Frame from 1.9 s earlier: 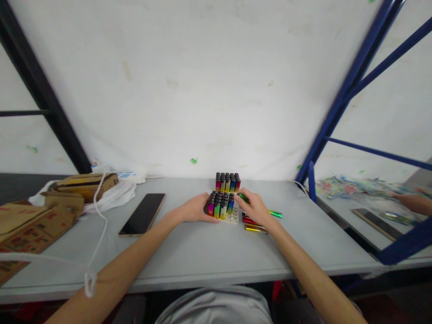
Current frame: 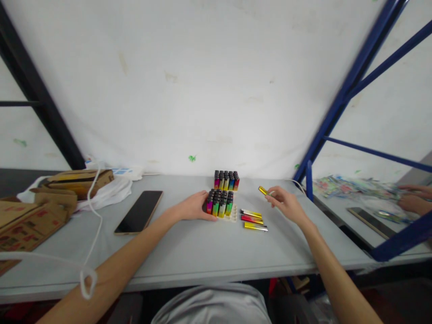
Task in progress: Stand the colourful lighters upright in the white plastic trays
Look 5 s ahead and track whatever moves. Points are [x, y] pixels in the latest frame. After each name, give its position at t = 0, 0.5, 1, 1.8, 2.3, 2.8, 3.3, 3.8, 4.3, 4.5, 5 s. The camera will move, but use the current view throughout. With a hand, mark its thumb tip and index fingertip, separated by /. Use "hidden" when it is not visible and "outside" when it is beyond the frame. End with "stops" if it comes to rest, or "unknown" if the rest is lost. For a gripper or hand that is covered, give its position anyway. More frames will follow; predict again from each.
green and yellow lighter: [266, 193] [249, 180] [246, 187] [243, 192] [237, 192] [230, 205] [230, 208] stops
silver and gold lighter: [252, 213] [252, 213] [252, 213] [252, 213] [252, 213] [252, 213] [252, 213] [252, 213] [252, 213] [252, 213] [245, 194]
right hand: [266, 198]/[266, 195] [249, 174]/[246, 180] [241, 184]/[242, 194] [236, 189]/[241, 200] [236, 194]/[234, 195] [229, 206]/[229, 202] [231, 207]/[231, 204] [230, 207]/[228, 203] [251, 199]/[253, 201] [251, 214]/[251, 211] [244, 198]/[241, 191]

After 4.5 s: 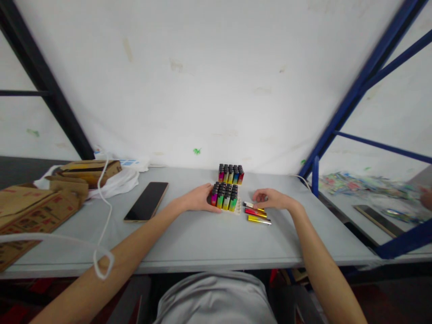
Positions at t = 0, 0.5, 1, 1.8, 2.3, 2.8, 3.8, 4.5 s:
silver and gold lighter: [254, 207] [249, 187] [250, 184] [248, 184] [241, 192] stops
red and gold lighter: [256, 213] [256, 213] [256, 213] [256, 213] [256, 213] [256, 213] [254, 183] [252, 189]
right hand: [254, 207]/[254, 204] [247, 191]/[244, 184] [245, 181]/[247, 190] [242, 184]/[246, 192] [238, 188]/[241, 194] [242, 199]/[241, 197] [251, 180]/[249, 187] [250, 179]/[251, 194]

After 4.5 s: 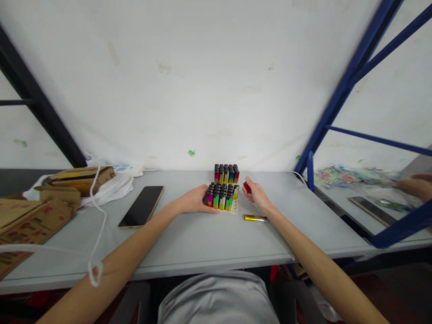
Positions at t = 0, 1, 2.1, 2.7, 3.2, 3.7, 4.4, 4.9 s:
red and gold lighter: [247, 187] [236, 192] [236, 193] [236, 193] [236, 193] [236, 193] hidden hidden
gold and silver lighter: [256, 218] [256, 218] [247, 186] [251, 181] [242, 187] [245, 181] [236, 196] [235, 199]
right hand: [245, 177]/[247, 192] [234, 194]/[240, 197] [247, 187]/[246, 193] [249, 171]/[248, 182] [237, 185]/[245, 196] [242, 183]/[243, 189] [233, 197]/[234, 196] [234, 199]/[243, 203]

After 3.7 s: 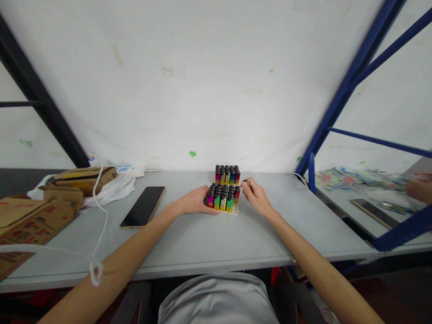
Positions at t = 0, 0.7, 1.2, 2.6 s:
white plastic tray of lighters: [223, 199] [223, 199] [223, 199] [228, 187]
green and yellow lighter: [229, 203] [229, 203] [229, 203] [234, 188]
gold and silver lighter: [246, 183] [237, 197] [236, 200] [239, 185]
left hand: [218, 214]/[219, 196] [217, 214]/[219, 194] [218, 214]/[218, 195] [225, 198]/[215, 194]
right hand: [242, 184]/[243, 190] [234, 198]/[235, 197] [235, 200]/[243, 205] [243, 193]/[242, 195]

